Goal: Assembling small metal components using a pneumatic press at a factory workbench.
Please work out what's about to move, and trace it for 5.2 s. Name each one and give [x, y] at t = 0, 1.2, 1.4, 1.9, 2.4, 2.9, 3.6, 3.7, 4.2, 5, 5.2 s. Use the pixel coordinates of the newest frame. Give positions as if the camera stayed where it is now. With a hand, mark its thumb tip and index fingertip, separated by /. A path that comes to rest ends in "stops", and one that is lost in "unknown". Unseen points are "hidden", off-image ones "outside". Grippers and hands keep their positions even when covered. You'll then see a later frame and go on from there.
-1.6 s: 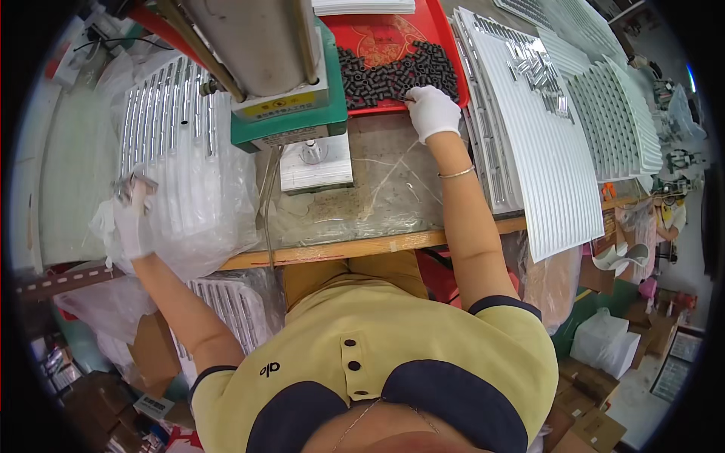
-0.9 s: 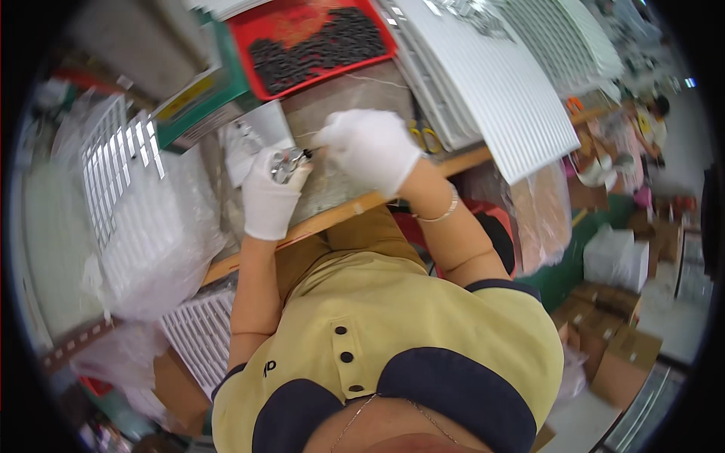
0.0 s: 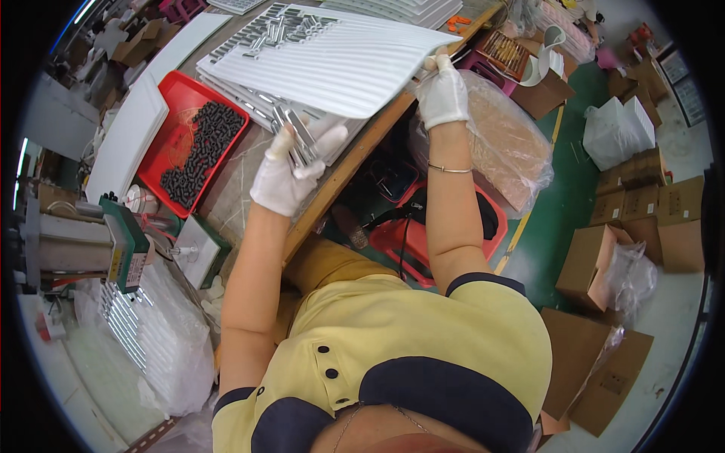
white ribbed plastic tray: [328, 59] [339, 55] [343, 58] [331, 65] [334, 72] [345, 86] [322, 78] stops
metal tweezers: hidden hidden hidden hidden hidden hidden hidden hidden hidden [204, 238] [191, 232]
bunch of silver tubes: [297, 136] [282, 115] [289, 109] [289, 101] [284, 119] [326, 138] [275, 182] [247, 214] [213, 253] [189, 268] [185, 252]
short silver sleeve: hidden hidden hidden hidden hidden hidden hidden hidden [201, 158] [196, 240] [186, 240]
left hand: [289, 128]/[309, 120] [270, 91]/[286, 90] [288, 96]/[299, 98] [304, 99]/[303, 104] [302, 117]/[298, 120] [345, 136]/[338, 140] [291, 182]/[287, 181] [260, 212]/[253, 210] [223, 252]/[212, 251] [199, 253]/[188, 257] [192, 252]/[184, 249]
right hand: [443, 50]/[428, 64] [382, 88]/[388, 79] [425, 93]/[412, 85] [441, 81]/[438, 104] [447, 49]/[465, 58] [454, 63]/[465, 52] [292, 63]/[302, 53] [275, 88]/[284, 75] [206, 154]/[215, 149] [209, 249]/[206, 239] [193, 243]/[192, 232]

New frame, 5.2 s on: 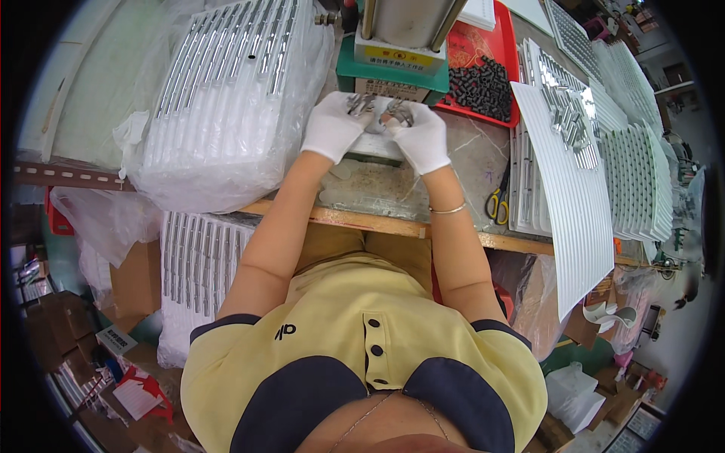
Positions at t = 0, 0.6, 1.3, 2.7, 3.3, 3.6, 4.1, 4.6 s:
metal tweezers: [397, 111] [413, 151] [459, 160] stops
bunch of silver tubes: [359, 106] [352, 162] [365, 176] [202, 317] [188, 311] [192, 318] hidden hidden
short silver sleeve: [394, 114] [379, 108] hidden hidden hidden hidden hidden hidden
left hand: [371, 120]/[361, 104] [369, 178]/[361, 166] [365, 171]/[384, 178] [211, 332]/[199, 320] [186, 311]/[178, 311] [169, 343]/[166, 327] [191, 315]/[177, 310] [194, 318]/[179, 310]
right hand: [386, 119]/[394, 110] [386, 161]/[389, 144] [483, 148]/[464, 133] [466, 139]/[440, 140] [469, 140]/[445, 140] [469, 139]/[447, 140] [468, 140]/[445, 140] [466, 140]/[445, 146]

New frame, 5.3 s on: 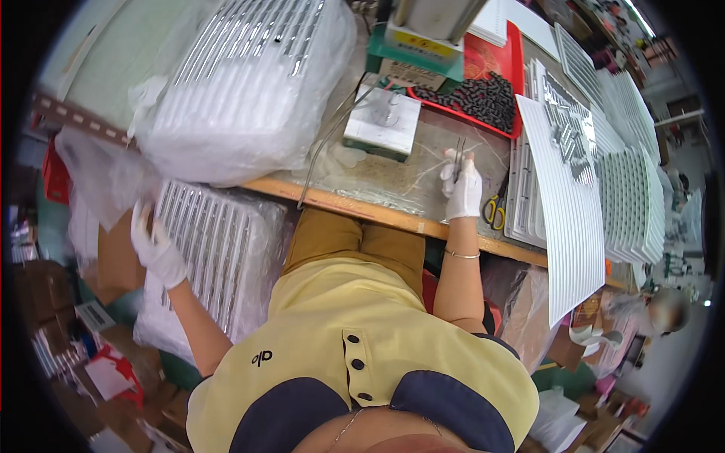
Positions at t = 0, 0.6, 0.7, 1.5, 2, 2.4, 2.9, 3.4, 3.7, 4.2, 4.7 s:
metal tweezers: [459, 159] [468, 111] [467, 111] [461, 139] [448, 153] [454, 147] [462, 139] [470, 131] [423, 143] [398, 108] [437, 135]
handful of silver tubes: hidden [268, 57] [269, 57] [293, 69] [405, 151] [410, 153] [404, 152] [411, 148] [393, 149] [364, 99] [373, 138]
short silver sleeve: hidden hidden hidden hidden hidden hidden hidden [450, 139] [418, 139] [402, 109] [395, 101]
small black insert: hidden hidden hidden [449, 131] [432, 148] hidden hidden hidden hidden hidden hidden
left hand: [156, 221]/[140, 208] [279, 64]/[262, 62] [279, 65]/[262, 59] [296, 84]/[288, 77] [411, 166]/[410, 153] [411, 165]/[411, 155] [406, 165]/[404, 154] [414, 162]/[410, 149] [410, 160]/[403, 146] [371, 106]/[366, 94] [365, 148]/[367, 137]
right hand: [464, 153]/[445, 154] [477, 115]/[478, 119] [477, 115]/[479, 120] [469, 149]/[470, 142] [459, 162]/[459, 154] [525, 130]/[531, 139] [552, 136]/[561, 146] [456, 136]/[460, 133] [406, 151]/[418, 136] [389, 115]/[398, 106] [404, 135]/[419, 117]

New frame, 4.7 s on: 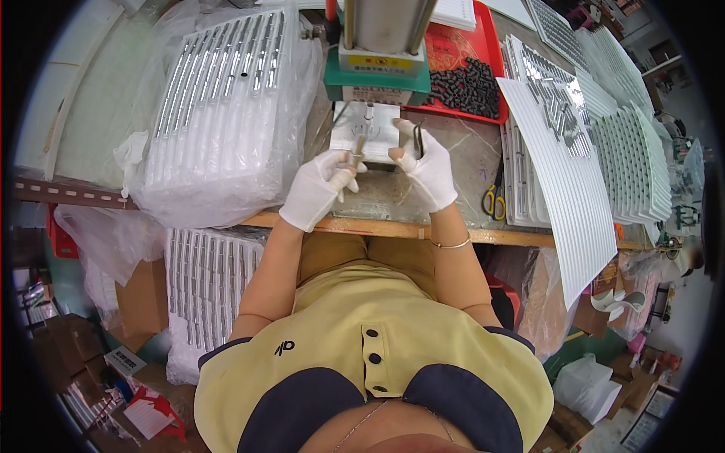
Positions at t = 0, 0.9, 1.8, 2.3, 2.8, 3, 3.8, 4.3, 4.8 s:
metal tweezers: [418, 140] [447, 152] [456, 113] [450, 105] [448, 111] [434, 142] [497, 120] [531, 109] [415, 149]
handful of silver tubes: [355, 155] [395, 188] [178, 118] [308, 169] [378, 148] [390, 147] [390, 162] [394, 153] [385, 164]
short silver sleeve: hidden hidden hidden hidden hidden hidden hidden [523, 121] [406, 151]
left hand: [349, 167]/[349, 154] [388, 196]/[398, 201] [188, 122]/[175, 121] [322, 170]/[325, 162] [385, 159]/[379, 152] [400, 157]/[395, 147] [398, 173]/[397, 163] [404, 168]/[399, 160] [405, 177]/[394, 169]
right hand: [384, 148]/[396, 124] [461, 139]/[437, 135] [458, 117]/[462, 114] [455, 107]/[461, 111] [460, 118]/[458, 115] [451, 148]/[450, 140] [541, 108]/[541, 110] [530, 113]/[527, 113] [405, 165]/[413, 147]

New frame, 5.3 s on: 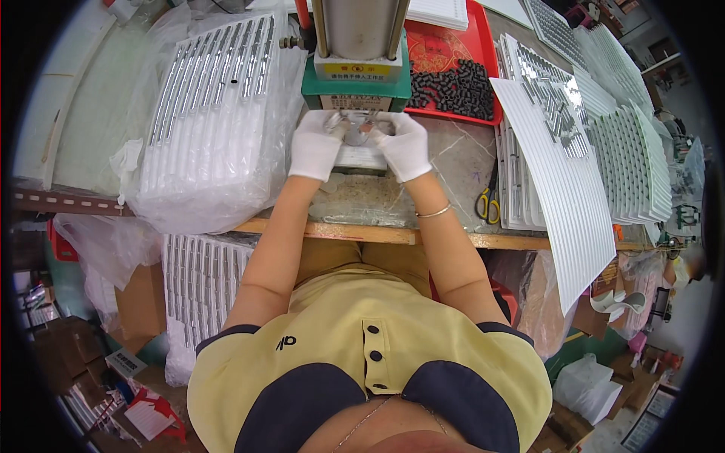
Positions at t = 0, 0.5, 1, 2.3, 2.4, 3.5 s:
metal tweezers: [376, 122] [400, 140] [405, 156] [445, 118] [447, 117] [433, 135]
handful of silver tubes: [334, 122] [314, 150] [360, 173] [208, 93] [207, 94] [383, 149]
left hand: [345, 126]/[337, 117] [331, 155]/[337, 149] [371, 178]/[359, 169] [221, 97]/[210, 93] [218, 98]/[208, 95] [388, 160]/[382, 152]
right hand: [366, 129]/[377, 119] [373, 144]/[391, 123] [385, 161]/[387, 152] [454, 126]/[457, 126] [452, 121]/[456, 123] [452, 144]/[452, 138]

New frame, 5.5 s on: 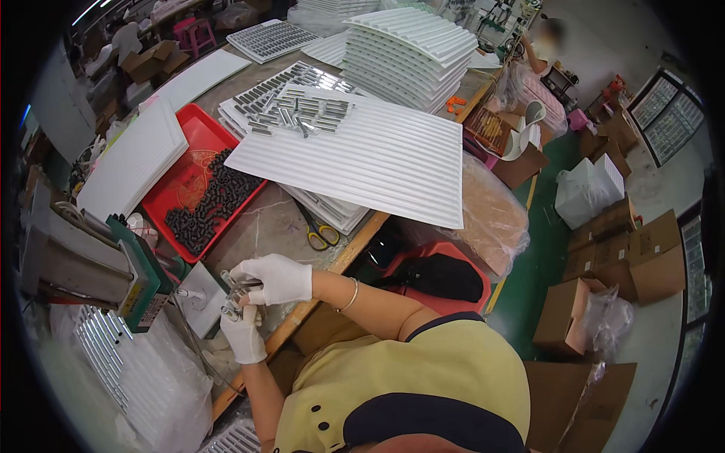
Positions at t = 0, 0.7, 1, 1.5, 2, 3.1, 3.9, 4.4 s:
metal tweezers: [244, 283] [206, 275] [197, 288] [227, 301] [222, 286] hidden [254, 209] [243, 200]
handful of silver tubes: [232, 306] [194, 293] [177, 327] [227, 329] [217, 338] [246, 326] [113, 355] [173, 393]
left hand: [249, 299]/[245, 295] [205, 294]/[194, 291] [179, 320]/[184, 320] [238, 327]/[233, 326] [218, 329]/[222, 324] [262, 332]/[253, 323] [121, 356]/[114, 360] [193, 392]/[183, 382]
right hand: [248, 298]/[241, 282] [206, 287]/[203, 277] [198, 296]/[204, 286] [227, 314]/[222, 306] [230, 301]/[219, 293] [271, 201]/[260, 224] [264, 205]/[267, 201] [245, 197]/[249, 194]

